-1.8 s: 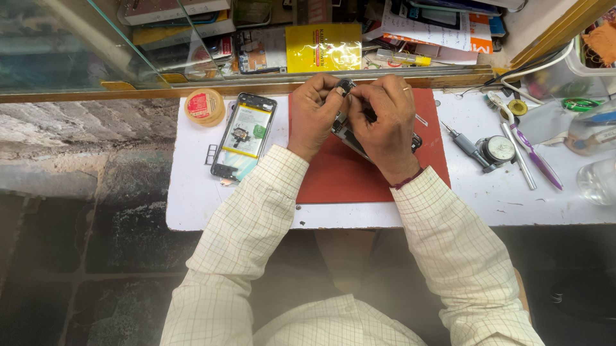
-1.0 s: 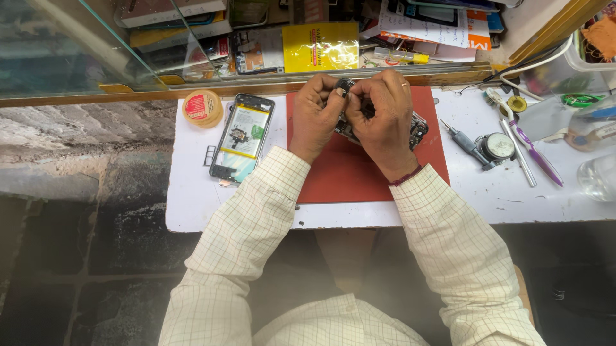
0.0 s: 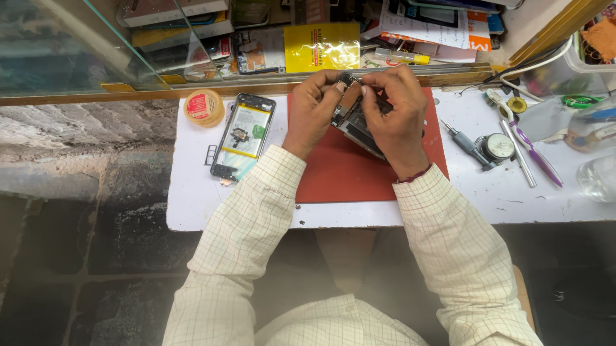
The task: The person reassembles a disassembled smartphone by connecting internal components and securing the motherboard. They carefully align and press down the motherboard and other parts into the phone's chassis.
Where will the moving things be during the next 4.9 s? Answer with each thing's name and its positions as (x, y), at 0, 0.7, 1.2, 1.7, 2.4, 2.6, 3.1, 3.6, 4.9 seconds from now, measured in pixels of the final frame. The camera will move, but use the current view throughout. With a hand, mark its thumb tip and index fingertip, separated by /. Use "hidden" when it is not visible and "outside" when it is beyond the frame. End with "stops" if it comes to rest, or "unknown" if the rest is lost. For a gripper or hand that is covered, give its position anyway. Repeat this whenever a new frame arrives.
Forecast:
opened smartphone chassis with black battery: (374, 120) (374, 122) (375, 122) (371, 123) (371, 123) (370, 121) (367, 119) (364, 119) (361, 104)
left hand: (341, 86)/(348, 79) (343, 86)/(350, 80) (347, 86)/(352, 80) (346, 86)/(353, 76) (342, 88)/(352, 76) (341, 86)/(350, 76) (337, 85)/(344, 74) (345, 82)/(340, 80) (323, 71)/(321, 68)
right hand: (366, 87)/(367, 80) (354, 89)/(356, 83) (351, 82)/(354, 77) (355, 80)/(356, 76) (366, 78)/(360, 73) (365, 85)/(361, 75) (370, 91)/(360, 80) (364, 92)/(352, 85) (384, 92)/(385, 77)

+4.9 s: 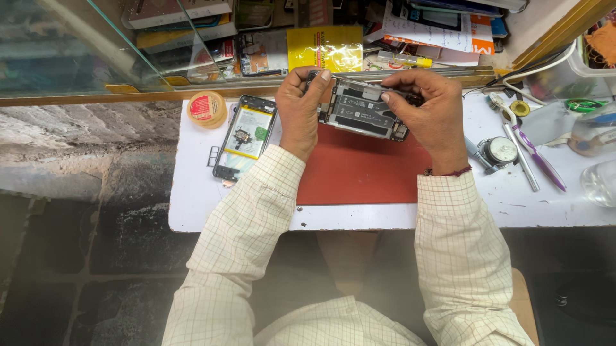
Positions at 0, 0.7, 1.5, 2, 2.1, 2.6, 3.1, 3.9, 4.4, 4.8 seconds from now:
left hand: (325, 74)/(323, 72) (318, 71)/(316, 69) (316, 70)/(314, 69) (314, 70)/(312, 69) (313, 69)/(313, 69) (328, 73)/(325, 71) (342, 82)/(336, 82) (340, 82)/(338, 79) (349, 88)/(338, 84) (348, 86)/(335, 83)
right hand: (385, 95)/(386, 81) (388, 92)/(396, 72) (391, 90)/(399, 76) (390, 90)/(396, 78) (393, 88)/(399, 76) (404, 85)/(405, 68) (365, 99)/(363, 86) (365, 96)/(361, 91) (364, 97)/(366, 92) (364, 96)/(367, 86)

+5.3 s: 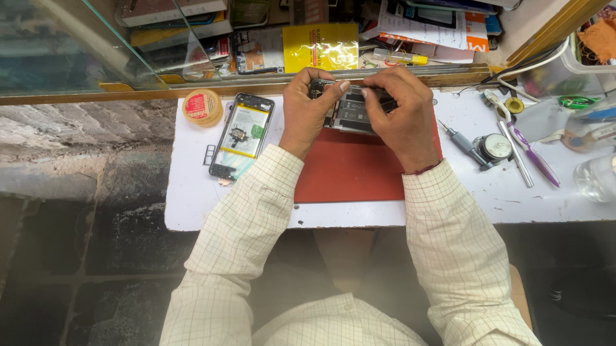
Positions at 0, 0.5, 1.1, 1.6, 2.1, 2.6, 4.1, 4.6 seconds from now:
left hand: (345, 85)/(332, 82) (349, 87)/(335, 83) (345, 86)/(332, 83) (343, 85)/(330, 81) (338, 80)/(327, 78) (331, 76)/(322, 73) (339, 79)/(327, 77) (355, 97)/(347, 92)
right hand: (367, 92)/(368, 84) (370, 92)/(371, 89) (369, 94)/(366, 90) (367, 95)/(359, 90) (382, 94)/(373, 86) (401, 88)/(391, 78) (390, 81)/(397, 76) (383, 89)/(406, 72)

